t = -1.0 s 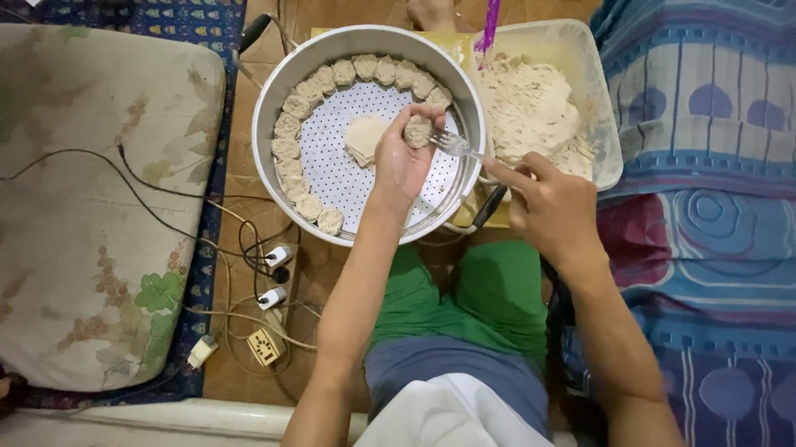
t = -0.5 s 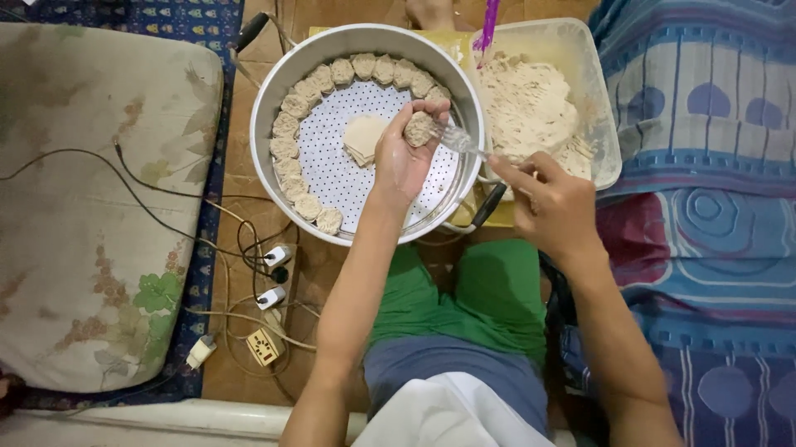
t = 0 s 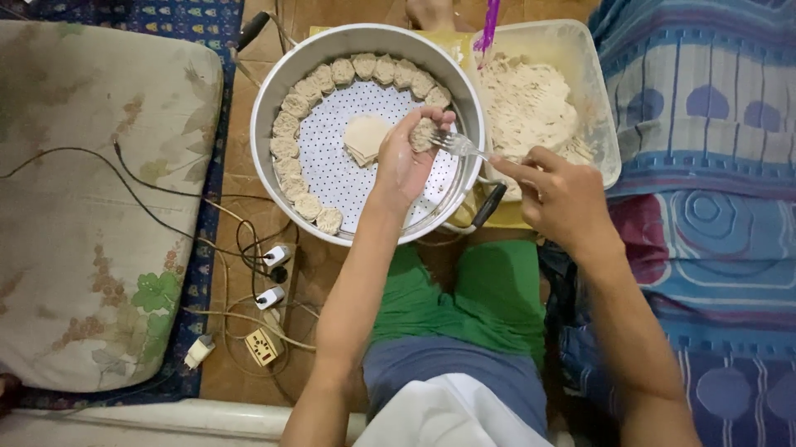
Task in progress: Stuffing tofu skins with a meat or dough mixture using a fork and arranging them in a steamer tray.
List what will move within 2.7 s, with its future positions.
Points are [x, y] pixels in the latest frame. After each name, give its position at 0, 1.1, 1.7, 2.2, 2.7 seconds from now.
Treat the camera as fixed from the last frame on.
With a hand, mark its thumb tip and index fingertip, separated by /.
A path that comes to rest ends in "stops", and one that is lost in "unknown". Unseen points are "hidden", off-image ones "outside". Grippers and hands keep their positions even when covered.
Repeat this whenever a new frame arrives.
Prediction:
metal fork: [480, 153] [481, 159] [478, 163] [460, 161] [550, 146]
stuffed dumpling: [423, 134] [418, 117] [414, 122] stops
left hand: [417, 113]/[437, 115] [399, 103]/[411, 90] [398, 108]/[406, 100] [397, 104]/[405, 104] [418, 116]/[424, 112]
right hand: [529, 174]/[488, 163] [518, 181]/[493, 168] [513, 182]/[488, 172] [496, 195]/[467, 180] [569, 177]/[561, 153]

